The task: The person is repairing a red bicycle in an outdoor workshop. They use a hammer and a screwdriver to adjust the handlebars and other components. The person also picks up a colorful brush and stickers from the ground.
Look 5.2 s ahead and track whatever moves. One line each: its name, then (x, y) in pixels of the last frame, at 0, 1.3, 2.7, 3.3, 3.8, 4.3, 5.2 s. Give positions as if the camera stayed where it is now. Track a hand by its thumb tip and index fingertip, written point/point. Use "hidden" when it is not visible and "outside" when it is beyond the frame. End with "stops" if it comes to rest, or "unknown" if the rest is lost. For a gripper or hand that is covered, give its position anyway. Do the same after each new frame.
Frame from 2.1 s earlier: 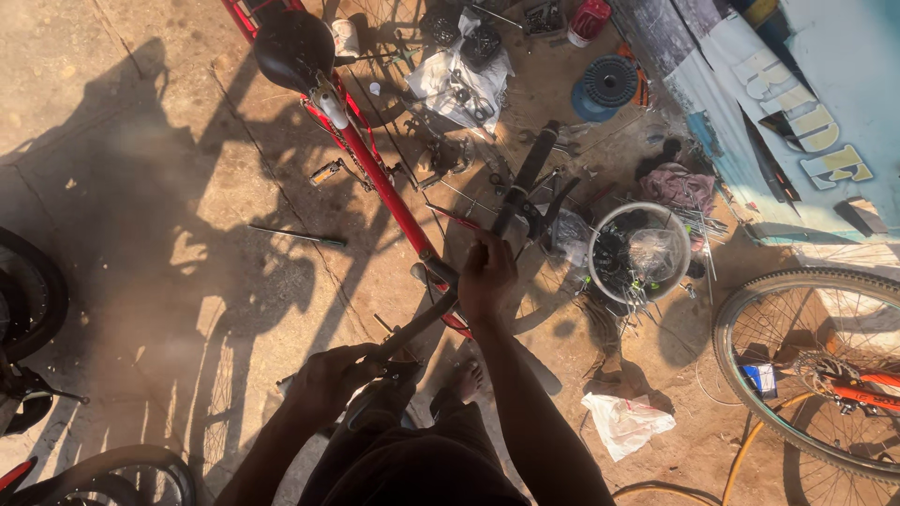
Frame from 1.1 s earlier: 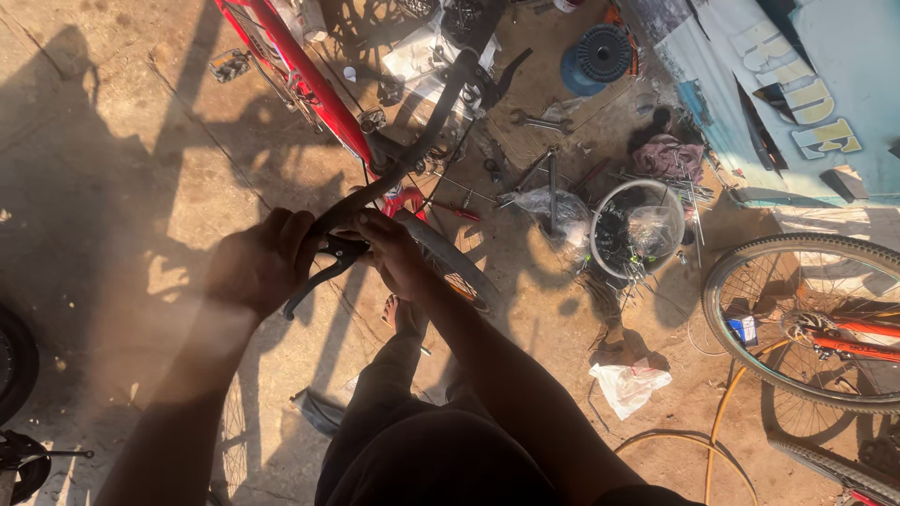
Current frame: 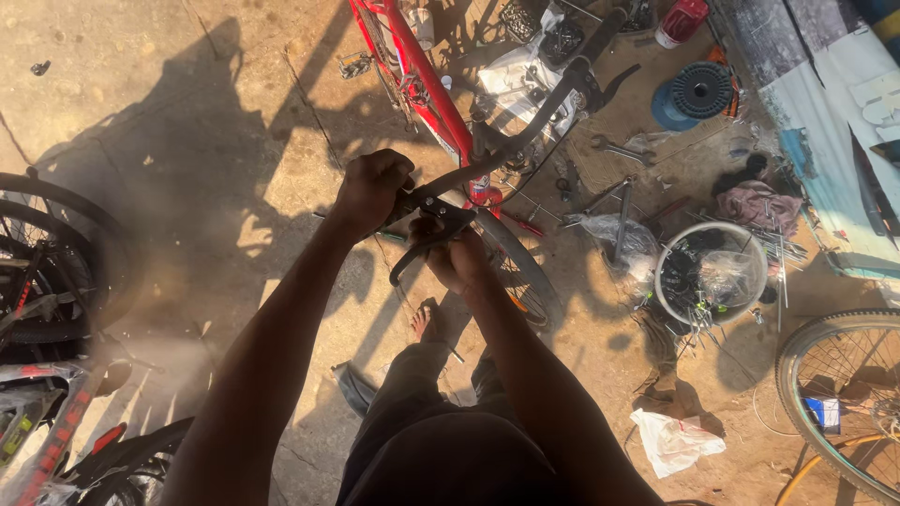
red bicycle: (453, 138) (432, 146) (391, 121) (429, 149) (427, 140) (428, 131) (445, 156)
left hand: (404, 171)/(410, 175) (380, 180)/(364, 169) (440, 136)/(410, 134) (439, 152)/(433, 149) (447, 147)/(430, 154) (451, 148)/(432, 152) (486, 182)/(479, 181)
right hand: (443, 212)/(428, 215) (604, 302)/(601, 310) (717, 225)/(715, 232) (669, 158)/(665, 165) (676, 174)/(671, 178) (695, 173)/(693, 179) (700, 107)/(696, 113)

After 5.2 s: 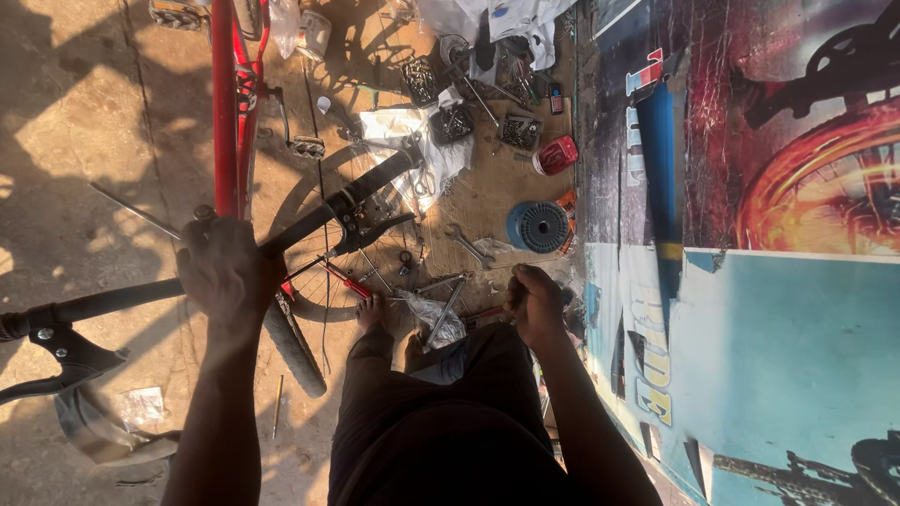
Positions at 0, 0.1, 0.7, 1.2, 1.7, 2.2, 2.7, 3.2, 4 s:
red bicycle: (229, 190) (241, 199) (236, 247) (214, 343) (228, 357) stops
metal scissors: hidden hidden hidden hidden hidden hidden (203, 230) (203, 230) (193, 251)
left hand: (261, 248)/(247, 244) (266, 255)/(255, 251) (254, 306)/(248, 296) (278, 374)/(260, 361) (300, 421)/(291, 415) (430, 262)/(437, 256) outside (158, 257)/(149, 255) (161, 281)/(166, 285)
right hand: (522, 274)/(518, 277) (516, 261)/(511, 264) (509, 234)/(507, 235) (450, 243)/(450, 244) (399, 215)/(402, 215) (318, 130)/(323, 129) (59, 210)/(67, 199) (146, 320)/(135, 319) (233, 339)/(227, 339)

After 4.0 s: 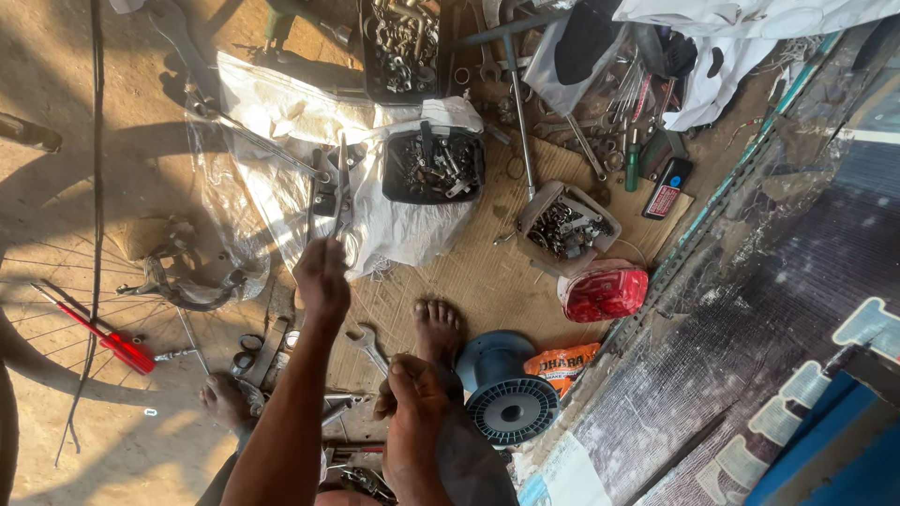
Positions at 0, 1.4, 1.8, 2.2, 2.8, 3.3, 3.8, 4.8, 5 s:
white plastic sack: (345, 169) (345, 169) (345, 169) (426, 225) (267, 357) (387, 343) (426, 236) (436, 135) (436, 135)
black tub of small metal parts: (433, 164) (548, 150) (575, 176) stops
metal scissors: (342, 204) (410, 206) stops
slim steel wrench: hidden (574, 216) (574, 216) (574, 216) (574, 216) hidden hidden hidden (561, 246)
left hand: (331, 250)/(342, 256) (505, 192)/(505, 177) (507, 232)/(497, 205) (419, 312)/(427, 304) (341, 480)/(343, 455) (432, 379)/(443, 353) (424, 262)/(407, 246) (549, 251)/(545, 251) (545, 285)/(548, 291)
right hand: (398, 370)/(392, 365) (491, 337)/(485, 330) (491, 342)/(487, 339) (477, 360)/(476, 356) (373, 411)/(385, 387) (423, 411)/(431, 398) (489, 384)/(502, 371) (569, 324)/(561, 320) (569, 330)/(561, 327)

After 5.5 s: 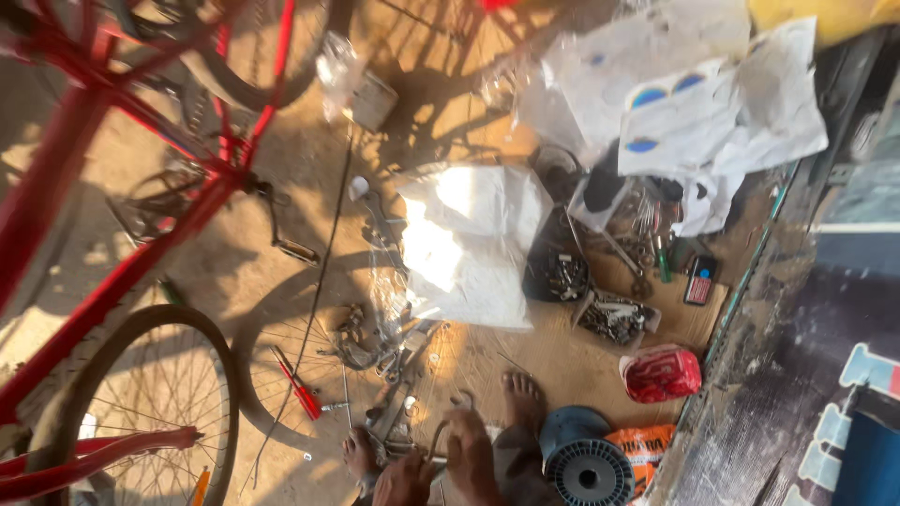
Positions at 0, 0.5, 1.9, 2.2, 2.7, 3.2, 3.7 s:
red bicycle: (98, 281) (98, 281) hidden (221, 352) (153, 284) (149, 254) (212, 285)
slim steel wrench: (440, 429) hidden outside outside (234, 486) (129, 466) (24, 457)
left hand: (436, 461)/(433, 454) outside unknown
right hand: (455, 434)/(445, 415) (361, 492)/(368, 473) outside outside (199, 463)/(207, 455) (82, 459)/(97, 444) outside

